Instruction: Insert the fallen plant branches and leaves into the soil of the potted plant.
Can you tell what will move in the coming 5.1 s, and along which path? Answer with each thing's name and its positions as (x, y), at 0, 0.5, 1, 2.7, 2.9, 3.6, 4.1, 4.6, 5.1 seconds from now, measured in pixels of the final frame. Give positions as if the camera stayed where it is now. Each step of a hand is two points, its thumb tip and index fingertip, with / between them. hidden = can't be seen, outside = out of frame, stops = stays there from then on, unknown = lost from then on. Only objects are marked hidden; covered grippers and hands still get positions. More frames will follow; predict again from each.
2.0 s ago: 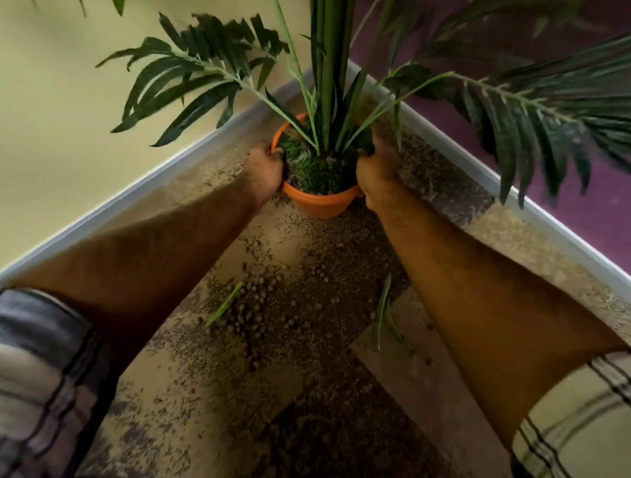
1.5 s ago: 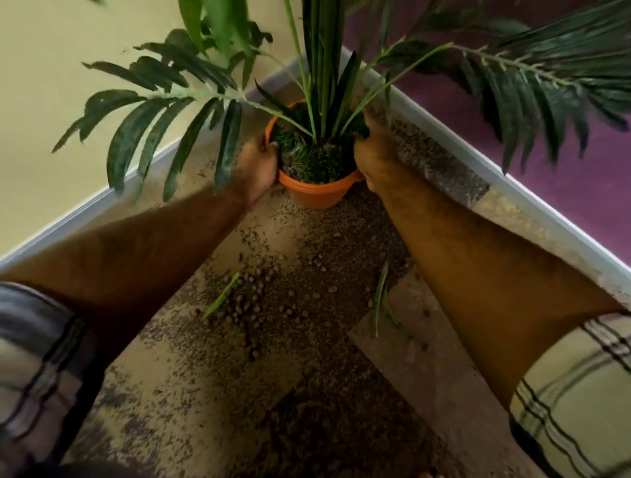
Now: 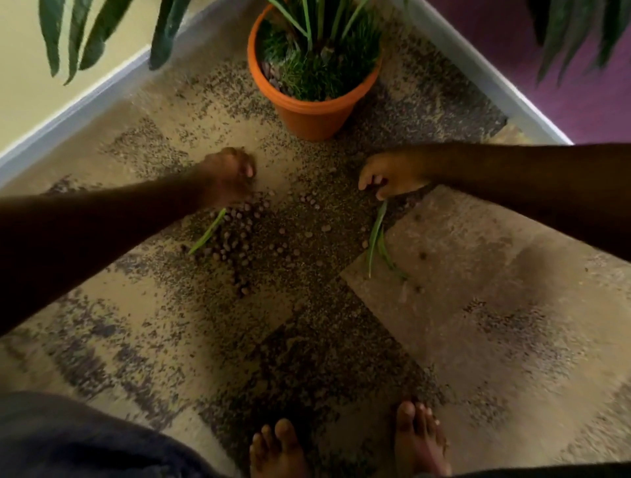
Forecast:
light green leaf sprig: (208, 232) (204, 237) (205, 239) (248, 17) (254, 8) (273, 34) (272, 44) stops
narrow dark green leaf: (376, 235) (372, 239) (356, 170) (410, 24) (392, 25) (376, 46) stops
green leaf with thin stem: (388, 258) (388, 258) (388, 258) (388, 258) (388, 258) (388, 258) (396, 265) (398, 211) (419, 43)
left hand: (240, 183)/(246, 174) (223, 222)/(224, 210) (217, 207)/(220, 201) (231, 19)/(231, 22) (241, 11)/(244, 19) (254, 29)/(262, 36) (285, 176)/(284, 180) (290, 198)/(287, 180) (291, 184)/(293, 135)
right hand: (383, 202)/(367, 193) (377, 384)/(380, 370) (394, 186)/(392, 188) (437, 59)/(428, 77) (417, 56)/(409, 72) (409, 43)/(402, 60) (400, 246)/(387, 252) (392, 198)/(382, 198) (432, 59)/(433, 45)

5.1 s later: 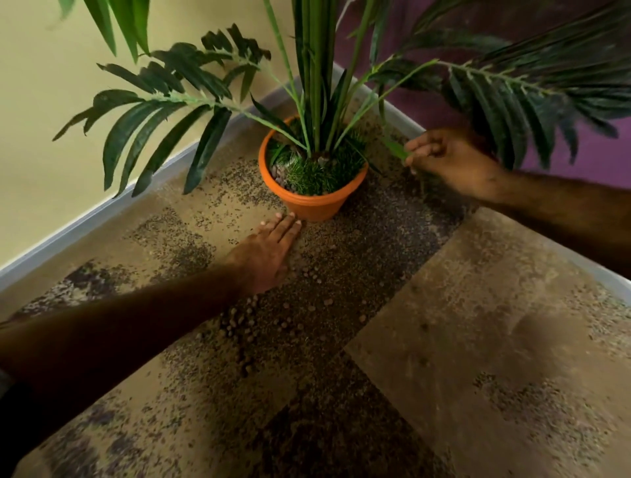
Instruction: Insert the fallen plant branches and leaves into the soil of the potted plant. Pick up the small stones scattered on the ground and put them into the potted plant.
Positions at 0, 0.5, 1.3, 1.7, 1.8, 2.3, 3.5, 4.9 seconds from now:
green leaf with thin stem: (396, 150) (352, 133) (360, 152) stops
left hand: (294, 263)/(296, 220) (287, 271)/(298, 228) (285, 274)/(300, 234) (279, 292)/(296, 256) (279, 293)/(298, 257) (270, 285)/(293, 268) (267, 229)/(273, 226) (262, 268)/(265, 261)
right hand: (408, 161)/(407, 151) (363, 126)/(359, 131) (396, 179)/(397, 167) (413, 288)/(400, 267) (414, 288)/(400, 268) (422, 292)/(411, 285) (341, 227)/(334, 217) (362, 291)/(353, 281)

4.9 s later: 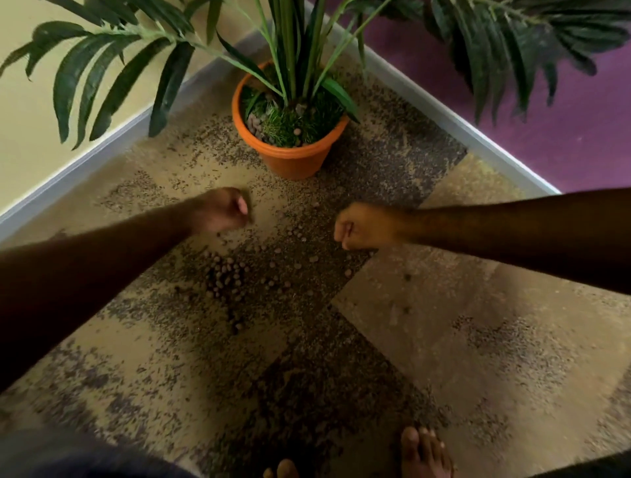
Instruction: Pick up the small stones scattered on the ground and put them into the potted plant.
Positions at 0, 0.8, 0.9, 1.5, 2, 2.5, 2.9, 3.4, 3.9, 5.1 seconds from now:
few small brown stones: hidden hidden hidden (369, 263) (358, 208) (321, 119) (307, 136) stops
left hand: (245, 227)/(248, 220) (265, 291)/(273, 252) (263, 294)/(273, 264) (282, 412)/(289, 423) (278, 236)/(283, 226) (274, 151)/(285, 143) (266, 113)/(261, 103) (256, 122)/(254, 120) (292, 225)/(295, 213) (286, 416)/(286, 413)
right hand: (346, 245)/(338, 236) (412, 391)/(415, 380) (403, 382)/(403, 373) (391, 396)/(396, 391) (359, 317)/(358, 301) (321, 122)/(322, 111) (337, 127)/(328, 102) (361, 181)/(356, 178) (400, 389)/(412, 381) (408, 427)/(420, 423)

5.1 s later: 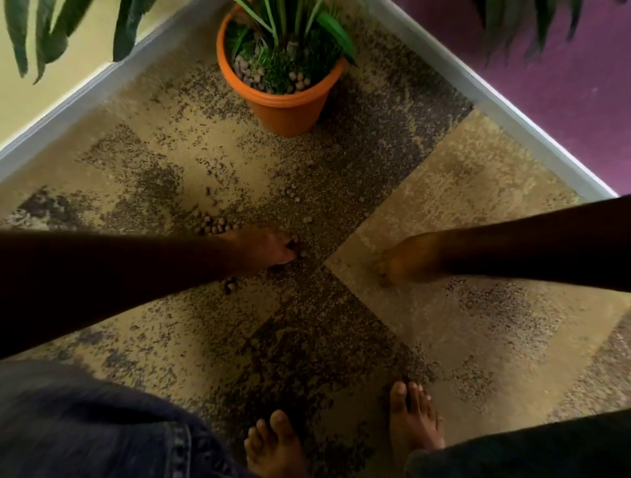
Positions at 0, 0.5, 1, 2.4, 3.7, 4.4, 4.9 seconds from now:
few small brown stones: hidden hidden hidden hidden hidden (358, 219) (355, 191)
left hand: (279, 371)/(279, 369) (274, 374)/(271, 372) (277, 238)/(280, 237) (233, 61)/(231, 36) (280, 212)/(290, 174) (281, 229)/(290, 210) (276, 420)/(265, 420)
right hand: (397, 382)/(409, 378) (395, 366)/(401, 357) (339, 223)/(336, 210) (319, 56)/(319, 27) (364, 183)/(359, 175) (382, 339)/(383, 334) unknown

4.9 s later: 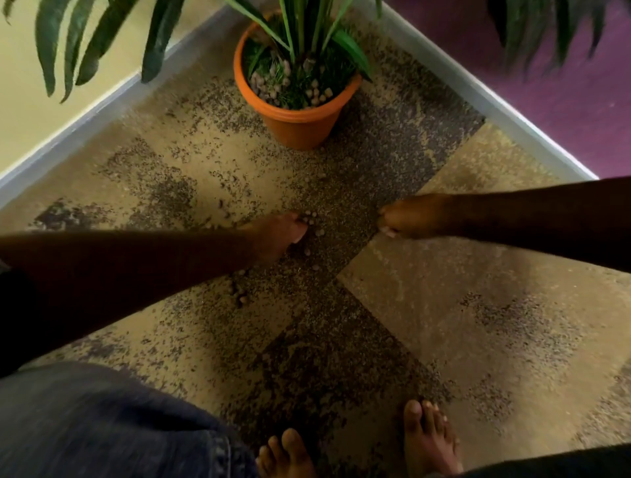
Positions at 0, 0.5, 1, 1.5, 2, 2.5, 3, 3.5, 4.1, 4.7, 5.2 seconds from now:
few small brown stones: (368, 204) (365, 158) (338, 86) (322, 90) hidden hidden hidden hidden hidden hidden hidden
few small brown stones: hidden (310, 217) (310, 217) (310, 217) (310, 217) (310, 217) (309, 231) (325, 197) (327, 75) stops
left hand: (288, 440)/(276, 439) (287, 171)/(289, 167) (275, 126)/(283, 111) (254, 75)/(252, 51) (243, 199)/(235, 178) (237, 256)/(244, 239) (230, 269)/(239, 264) (251, 229)/(257, 224) (266, 58)/(257, 50) (225, 88)/(230, 80) (270, 164)/(271, 156)

